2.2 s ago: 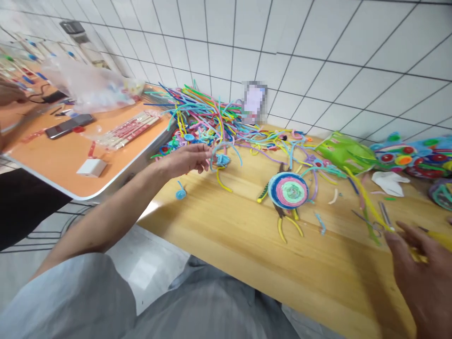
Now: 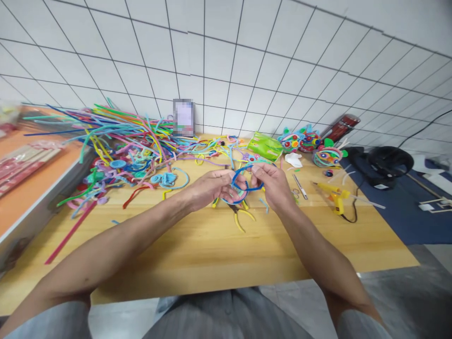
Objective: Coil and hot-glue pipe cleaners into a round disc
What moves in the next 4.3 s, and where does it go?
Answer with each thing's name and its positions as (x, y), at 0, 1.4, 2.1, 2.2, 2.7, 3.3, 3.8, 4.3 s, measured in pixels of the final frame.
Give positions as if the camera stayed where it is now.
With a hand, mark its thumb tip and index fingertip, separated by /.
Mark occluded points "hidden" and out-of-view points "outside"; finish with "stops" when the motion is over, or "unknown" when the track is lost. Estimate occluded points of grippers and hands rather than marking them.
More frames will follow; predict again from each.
dark blue pipe cleaner: (237, 181) (274, 216) (262, 212) (261, 216) (257, 202) (252, 201) (270, 209) (284, 203)
left hand: (237, 176)/(241, 184) (259, 220)/(255, 233) (238, 229)/(235, 229) (240, 235)/(236, 234) (232, 223)/(222, 229) (215, 204)/(204, 210) (239, 248)/(236, 247) (259, 251)/(246, 250)
right hand: (250, 165)/(251, 176) (285, 175)/(279, 182) (291, 175)/(287, 179) (289, 176)/(286, 179) (283, 176)/(284, 177) (287, 182)/(284, 182) (295, 183)/(290, 182) (300, 175)/(299, 178)

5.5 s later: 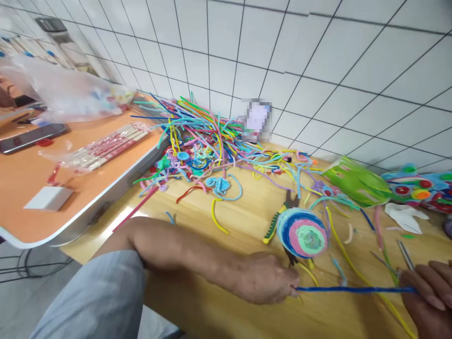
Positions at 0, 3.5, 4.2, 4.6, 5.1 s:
dark blue pipe cleaner: (374, 290) (370, 319) (355, 288) (351, 288) (365, 287)
left hand: (286, 300)/(284, 293) (291, 319)/(280, 314) (299, 305)/(290, 300) (292, 313)/(292, 303) (304, 313)/(304, 292)

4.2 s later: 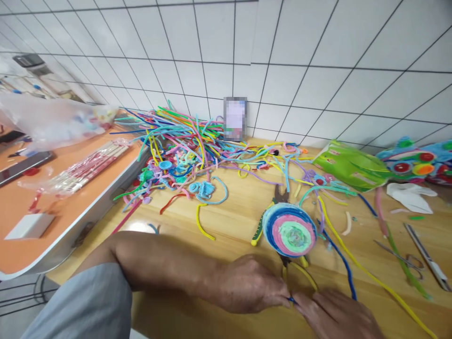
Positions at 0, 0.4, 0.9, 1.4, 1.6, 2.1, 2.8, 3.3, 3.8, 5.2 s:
dark blue pipe cleaner: (352, 287) (351, 287) (361, 286) outside outside (407, 225) (336, 237) (332, 235) (340, 236) (328, 237)
left hand: (290, 313)/(285, 307) (287, 322)/(287, 310) (293, 323)/(295, 297) (295, 279)/(304, 257) (295, 263)/(298, 217) (294, 257)/(298, 215) (294, 262)/(302, 218) (298, 277)/(299, 220) (298, 268)/(295, 207) (294, 268)/(296, 212)

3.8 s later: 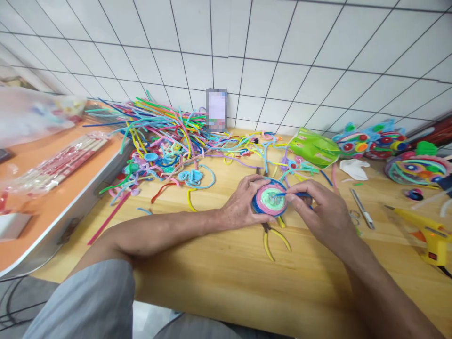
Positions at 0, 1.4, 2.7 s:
dark blue pipe cleaner: (302, 196) (295, 198) (291, 199)
left hand: (275, 228)/(272, 181) (273, 228)/(272, 184) (260, 200)/(273, 186)
right hand: (289, 193)/(287, 195) (284, 197)/(282, 199) (282, 197)/(279, 200)

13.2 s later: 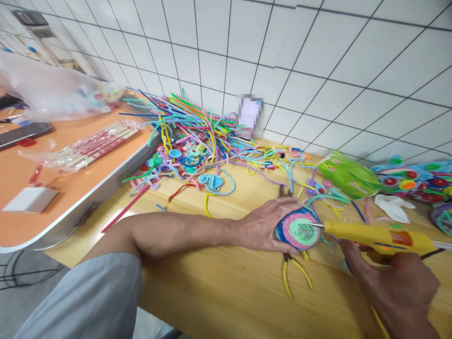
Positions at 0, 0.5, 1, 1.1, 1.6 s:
yellow hot glue gun: (381, 239) (377, 249) (382, 254) (376, 251) (377, 253)
right hand: (344, 235)/(363, 255) (340, 242)/(357, 255) (341, 244)/(349, 244) (345, 246)/(356, 255) (351, 246)/(359, 242)

